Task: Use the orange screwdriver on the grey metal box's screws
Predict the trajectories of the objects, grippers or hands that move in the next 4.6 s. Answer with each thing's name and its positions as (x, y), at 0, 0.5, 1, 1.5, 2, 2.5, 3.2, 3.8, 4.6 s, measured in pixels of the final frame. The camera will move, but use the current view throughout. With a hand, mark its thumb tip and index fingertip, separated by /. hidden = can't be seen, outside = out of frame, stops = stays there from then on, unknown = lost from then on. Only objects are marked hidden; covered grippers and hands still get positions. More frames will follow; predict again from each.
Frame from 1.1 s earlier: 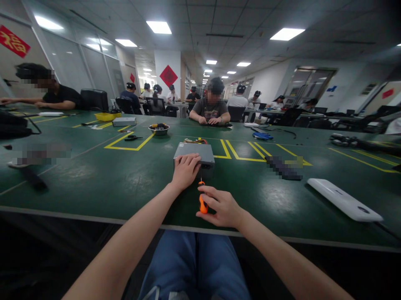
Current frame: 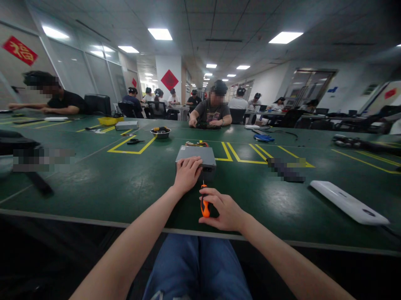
orange and black screwdriver: (205, 197) (205, 197) (205, 197) (206, 196) (220, 195) (215, 197) stops
right hand: (201, 223)/(202, 201) (202, 222)/(201, 199) (201, 223)/(200, 199) (202, 221)/(203, 200) (219, 210)/(217, 197) (212, 217)/(210, 205) (212, 213)/(208, 198) (210, 213)/(208, 202) (211, 214)/(207, 204)

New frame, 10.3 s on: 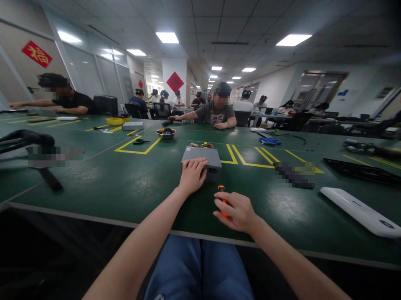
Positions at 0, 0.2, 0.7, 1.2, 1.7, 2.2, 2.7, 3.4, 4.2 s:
orange and black screwdriver: (222, 198) (224, 196) (220, 198) (224, 199) (214, 200) (214, 198) (210, 199) stops
right hand: (217, 212)/(215, 205) (223, 215)/(217, 200) (216, 220)/(215, 202) (220, 217)/(221, 204) (212, 217)/(212, 204) (212, 216)/(212, 201) (208, 218)/(207, 205) (207, 219)/(202, 203) (206, 219)/(207, 209)

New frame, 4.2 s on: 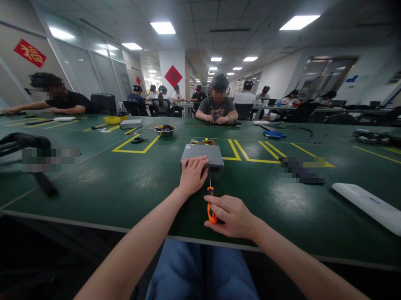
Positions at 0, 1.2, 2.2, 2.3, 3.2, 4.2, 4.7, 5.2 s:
right hand: (208, 224)/(209, 213) (208, 225)/(205, 208) (209, 224)/(207, 212) (209, 224)/(209, 213) (208, 224)/(209, 210) (209, 225)/(207, 207) (209, 225)/(205, 206) (214, 223)/(214, 208)

